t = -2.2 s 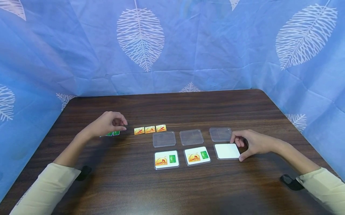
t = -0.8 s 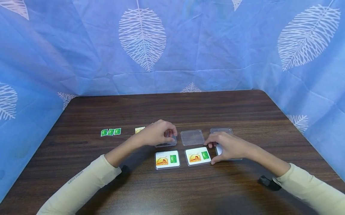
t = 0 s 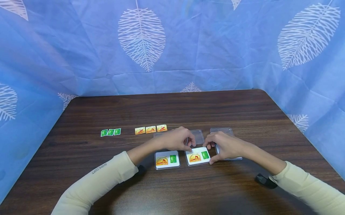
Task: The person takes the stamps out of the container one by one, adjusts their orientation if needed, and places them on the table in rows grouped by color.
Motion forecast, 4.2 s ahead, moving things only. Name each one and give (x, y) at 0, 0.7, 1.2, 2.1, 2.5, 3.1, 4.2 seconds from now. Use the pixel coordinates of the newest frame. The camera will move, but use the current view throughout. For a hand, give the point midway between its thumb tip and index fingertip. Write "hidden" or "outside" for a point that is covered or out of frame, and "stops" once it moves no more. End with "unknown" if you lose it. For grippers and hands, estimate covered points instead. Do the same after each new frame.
left hand: (197, 150) (201, 156) (201, 156) (200, 155) (200, 154) stops

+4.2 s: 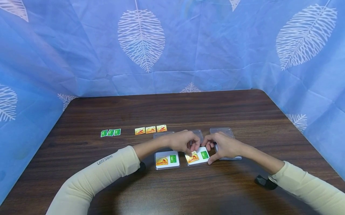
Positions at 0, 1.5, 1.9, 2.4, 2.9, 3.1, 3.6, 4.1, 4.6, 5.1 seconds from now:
orange and yellow stamp: (192, 158) (188, 152) (184, 145) (180, 139) (178, 134) (177, 132) (174, 129) stops
left hand: (197, 154) (192, 150) (189, 143) (185, 136) (182, 131) (181, 129) (179, 126) (176, 124) stops

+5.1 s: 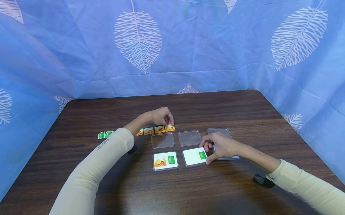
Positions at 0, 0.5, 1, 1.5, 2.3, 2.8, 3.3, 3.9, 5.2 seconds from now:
left hand: (174, 125) (173, 126) (173, 126) (178, 125) (199, 144) (204, 149) (204, 150) (205, 153) (207, 155)

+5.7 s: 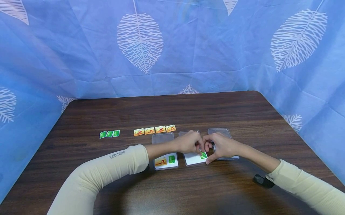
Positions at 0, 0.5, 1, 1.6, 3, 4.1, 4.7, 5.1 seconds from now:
green stamp: (203, 155) (202, 149) (196, 144) (188, 141) (177, 139) (164, 138) (151, 134) (142, 133)
left hand: (206, 153) (205, 147) (200, 142) (193, 139) (181, 139) (168, 137) (155, 132) (146, 132)

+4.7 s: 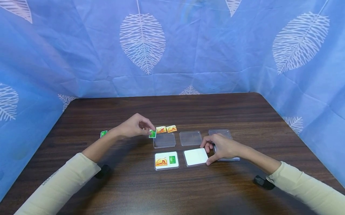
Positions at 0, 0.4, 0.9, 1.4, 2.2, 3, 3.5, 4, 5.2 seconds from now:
green stamp: (153, 134) (143, 133) (134, 132) (122, 132) (104, 132) (98, 133) stops
left hand: (156, 132) (147, 132) (138, 131) (126, 131) (108, 131) (102, 132) (101, 133) (101, 134) (111, 130)

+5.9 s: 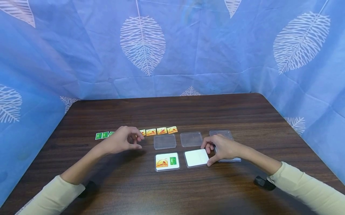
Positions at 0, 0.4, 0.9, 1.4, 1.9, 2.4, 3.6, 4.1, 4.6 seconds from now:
left hand: (146, 145) (158, 156) (162, 160) (163, 162) (163, 162) stops
right hand: (208, 157) (208, 157) (208, 158) (208, 157) (208, 157) (208, 157) (186, 157) (169, 160) (165, 162)

